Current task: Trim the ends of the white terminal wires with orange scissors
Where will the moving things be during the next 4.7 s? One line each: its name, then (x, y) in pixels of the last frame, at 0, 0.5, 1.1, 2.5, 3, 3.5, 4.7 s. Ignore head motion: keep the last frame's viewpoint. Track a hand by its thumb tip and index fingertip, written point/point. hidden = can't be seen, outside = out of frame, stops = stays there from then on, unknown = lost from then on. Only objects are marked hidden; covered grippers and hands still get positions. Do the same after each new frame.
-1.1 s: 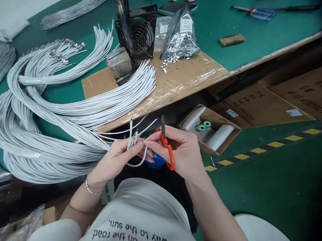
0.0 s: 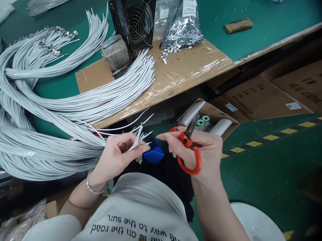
orange scissors: (187, 142) (170, 145) (165, 152) (163, 154) (162, 154) (211, 136) (162, 154)
small bunch of white wires: (137, 139) (136, 139) (130, 138) (132, 140) (133, 139) (125, 139) (128, 138)
left hand: (150, 147)/(144, 153) (149, 144)/(148, 154) (146, 141)/(144, 142) (150, 146)/(145, 145) (150, 146)/(146, 144) (142, 143)/(142, 144) (146, 141)/(146, 144)
right hand: (163, 135)/(164, 150) (154, 133)/(159, 147) (152, 146)/(168, 159) (160, 146)/(171, 163) (159, 146)/(171, 164) (194, 125)/(199, 146) (160, 146)/(171, 164)

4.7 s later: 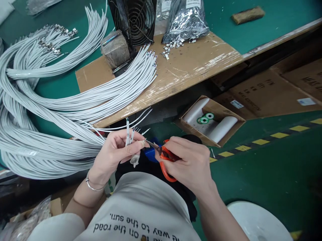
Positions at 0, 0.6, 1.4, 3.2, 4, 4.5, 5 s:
orange scissors: (165, 154) (164, 153) (165, 153) hidden (173, 152) (162, 153) (161, 153)
left hand: (148, 141)/(147, 144) (149, 142)/(145, 145) (149, 142)/(146, 144) (150, 141)/(150, 147) (152, 147)/(147, 148) (145, 137)/(145, 143) (145, 138)/(145, 142)

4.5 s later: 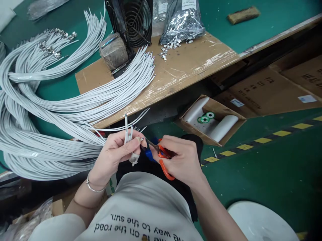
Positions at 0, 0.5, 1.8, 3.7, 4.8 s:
orange scissors: (162, 153) (160, 153) (180, 140) (228, 144) (185, 153)
small bunch of white wires: (128, 136) (127, 136) (126, 134) (129, 134) (135, 139)
left hand: (144, 137)/(144, 143) (144, 137)/(144, 142) (143, 135)/(144, 142) (143, 134)/(142, 143) (149, 140)/(148, 143)
right hand: (156, 147)/(170, 161) (155, 146)/(169, 161) (161, 130)/(171, 148) (189, 132)/(191, 140) (163, 141)/(172, 153)

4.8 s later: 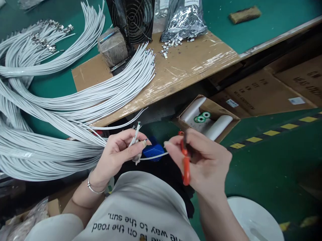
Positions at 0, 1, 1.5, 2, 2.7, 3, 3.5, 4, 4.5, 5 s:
orange scissors: (185, 154) (165, 154) (166, 153) (217, 147) (172, 140) (171, 145) (162, 154) (162, 154) (178, 144) (168, 134)
small bunch of white wires: (134, 139) (131, 140) (129, 137) (132, 131) (131, 138) (130, 137) (130, 138) (130, 138) (128, 136) (140, 146)
left hand: (149, 141)/(148, 144) (144, 141)/(146, 142) (143, 139)/(147, 142) (139, 132)/(138, 134) (145, 140)/(142, 148) (143, 137)/(144, 142) (143, 140)/(143, 145) (143, 140)/(144, 144) (141, 137)/(144, 143) (150, 150)/(153, 155)
right hand: (163, 142)/(172, 153) (166, 149)/(179, 161) (170, 142)/(183, 164) (184, 137)/(190, 149) (155, 131)/(156, 141) (152, 138)/(162, 150) (152, 149)/(169, 162) (156, 146)/(176, 161) (158, 133)/(164, 149) (142, 136)/(148, 136)

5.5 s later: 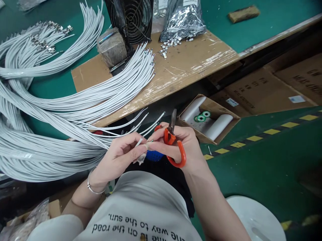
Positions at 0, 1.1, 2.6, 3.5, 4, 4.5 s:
orange scissors: (171, 137) (178, 143) (169, 143) (155, 151) stops
small bunch of white wires: (139, 142) (143, 146) (131, 144) (123, 142) stops
left hand: (150, 144)/(145, 154) (155, 147)/(151, 152) (146, 143)/(139, 161) (129, 136)/(134, 142) stops
right hand: (142, 146)/(148, 144) (155, 136)/(157, 157) (138, 145)/(145, 147) (146, 144)/(162, 158) (148, 145)/(163, 159) (150, 143)/(162, 159)

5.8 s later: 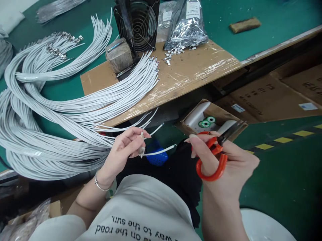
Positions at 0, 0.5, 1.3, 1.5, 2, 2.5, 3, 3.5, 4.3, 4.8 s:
orange scissors: (215, 147) (194, 155) (177, 147) (181, 144) (199, 147) (182, 154) (189, 156) (170, 155) (169, 155) (166, 154)
small bunch of white wires: (139, 142) (144, 140) (147, 141) (147, 140) (144, 140) (148, 150) (149, 145) (145, 143) stops
left hand: (148, 135)/(149, 138) (148, 133)/(146, 138) (150, 136)/(149, 141) (151, 136)/(150, 140) (156, 141)/(154, 144) (161, 149)/(158, 155) (157, 143)/(159, 147) (153, 141)/(154, 148) (153, 141)/(154, 149) (154, 141)/(157, 146)
right hand: (188, 136)/(194, 153) (173, 146)/(175, 148) (157, 141)/(163, 151) (162, 136)/(166, 144) (190, 133)/(185, 143) (161, 142)/(162, 152) (167, 145)/(178, 158) (164, 149)/(177, 164) (164, 148)/(176, 165) (162, 145)/(167, 162)

